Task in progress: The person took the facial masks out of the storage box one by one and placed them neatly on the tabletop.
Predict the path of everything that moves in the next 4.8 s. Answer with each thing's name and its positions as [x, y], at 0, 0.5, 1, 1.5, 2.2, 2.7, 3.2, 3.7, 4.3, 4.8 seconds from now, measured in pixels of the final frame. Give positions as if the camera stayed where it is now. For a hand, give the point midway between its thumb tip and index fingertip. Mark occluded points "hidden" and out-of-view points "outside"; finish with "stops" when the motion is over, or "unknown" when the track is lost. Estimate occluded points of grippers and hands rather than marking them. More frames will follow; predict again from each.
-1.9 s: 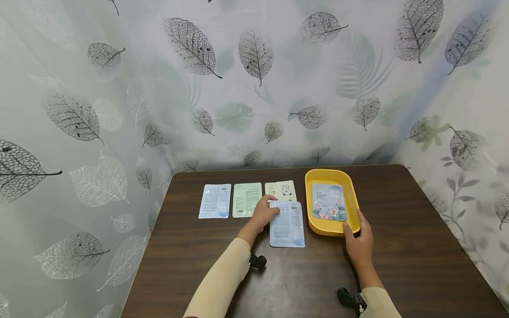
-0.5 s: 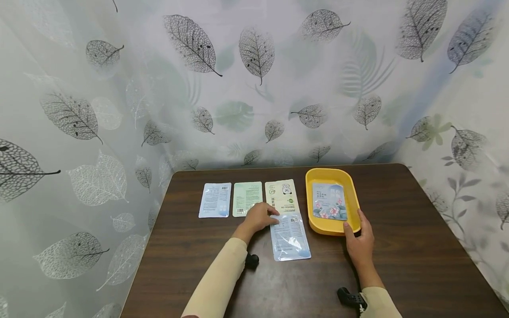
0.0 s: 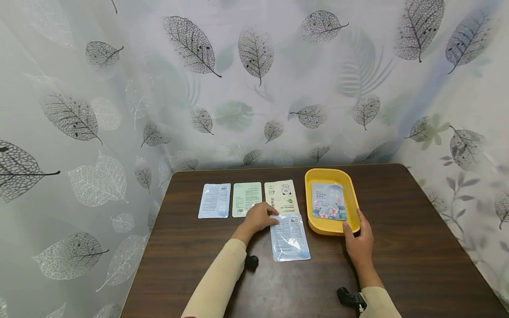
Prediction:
left hand: [281, 219] [279, 205] [285, 180] [300, 171] [321, 178] [325, 184] [329, 185] [328, 183] [334, 184] [336, 190]

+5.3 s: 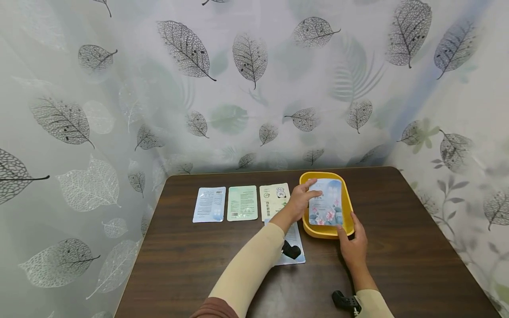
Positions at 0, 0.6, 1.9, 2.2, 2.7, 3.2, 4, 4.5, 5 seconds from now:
blue mask packet with pink flowers: [325, 202] [320, 195] [283, 176] [276, 175] [269, 175] [265, 181] [260, 195] [255, 209] [249, 224]
left hand: [323, 185] [315, 177] [279, 159] [270, 157] [263, 158] [259, 164] [254, 177] [251, 192] [245, 208]

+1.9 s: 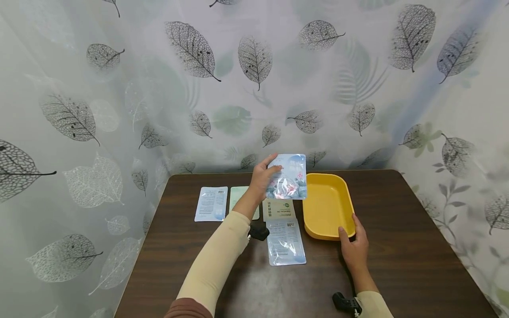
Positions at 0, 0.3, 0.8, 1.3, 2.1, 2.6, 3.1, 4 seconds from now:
blue mask packet with pink flowers: [286, 177] [279, 175] [272, 176] [268, 182] [263, 195] [257, 209] [251, 223] hidden
left hand: [282, 159] [274, 158] [266, 159] [262, 165] [258, 177] [254, 192] [247, 208] unknown

